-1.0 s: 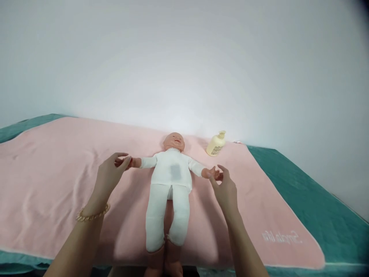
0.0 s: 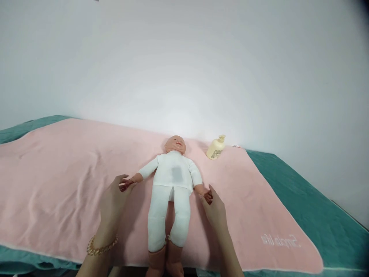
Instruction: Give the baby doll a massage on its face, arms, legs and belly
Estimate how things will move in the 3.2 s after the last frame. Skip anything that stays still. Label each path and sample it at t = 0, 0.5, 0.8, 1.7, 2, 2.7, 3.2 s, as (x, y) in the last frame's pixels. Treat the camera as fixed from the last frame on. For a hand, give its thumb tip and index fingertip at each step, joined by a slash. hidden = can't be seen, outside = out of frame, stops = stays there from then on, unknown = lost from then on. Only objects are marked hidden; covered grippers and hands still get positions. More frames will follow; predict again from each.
right hand: (203, 193)/(208, 184) (213, 148)/(210, 146) (195, 140)/(193, 141) (187, 148)/(185, 146) (198, 143)/(197, 145) (205, 187)/(206, 184) (201, 190)/(201, 197)

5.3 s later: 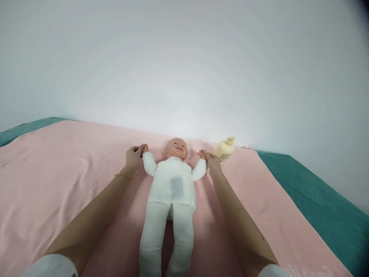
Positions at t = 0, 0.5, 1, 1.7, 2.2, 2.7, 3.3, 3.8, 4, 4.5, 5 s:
left hand: (145, 144)/(145, 149) (123, 161)/(111, 149) (120, 196)/(123, 191) (114, 178)/(118, 173) (119, 185)/(120, 176) (113, 181)/(119, 177) (113, 183)/(114, 175) (111, 182)/(115, 177) (110, 182)/(113, 176) (114, 184)/(114, 176) (110, 182)/(114, 177)
right hand: (196, 149)/(196, 150) (220, 172)/(224, 166) (217, 203)/(223, 198) (227, 192)/(226, 191) (227, 195)/(227, 192) (227, 192)/(224, 194) (226, 194)/(224, 192) (229, 193)/(224, 197) (229, 195)/(225, 191) (224, 194)/(224, 193) (229, 193)/(224, 195)

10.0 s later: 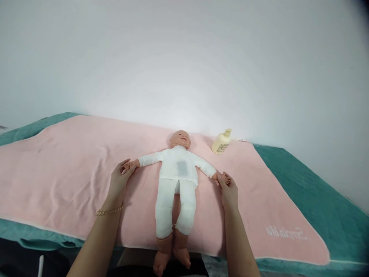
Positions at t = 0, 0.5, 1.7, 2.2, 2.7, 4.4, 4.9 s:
right hand: (219, 174)/(223, 172) (219, 174)/(224, 173) (223, 178)/(226, 176) (224, 177)/(228, 173) (225, 166)/(230, 161) (226, 176)/(224, 171) (223, 174)/(226, 170)

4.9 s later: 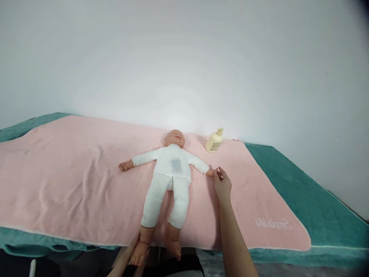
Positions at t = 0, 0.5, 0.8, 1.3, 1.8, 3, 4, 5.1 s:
right hand: (216, 171)/(218, 167) (195, 171)/(194, 163) (184, 174)/(180, 166) (182, 176)/(177, 167) (200, 170)/(203, 162) (215, 173)/(222, 170) (182, 176)/(177, 169) (216, 178)/(218, 174)

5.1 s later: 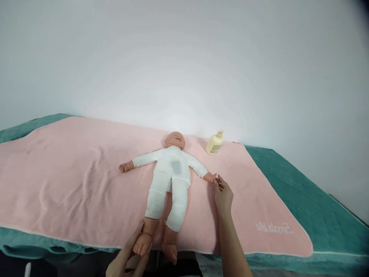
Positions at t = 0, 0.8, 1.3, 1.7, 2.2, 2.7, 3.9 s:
left hand: (142, 247)/(140, 229) (145, 249)/(140, 230) (156, 216)/(149, 195) (162, 195)/(156, 180) (158, 204)/(152, 184) (148, 242)/(146, 222) (145, 242)/(142, 224)
right hand: (216, 180)/(218, 176) (214, 178)/(220, 175) (194, 175)/(195, 167) (180, 177)/(176, 169) (186, 175)/(184, 168) (217, 175)/(219, 171) (213, 173)/(219, 167)

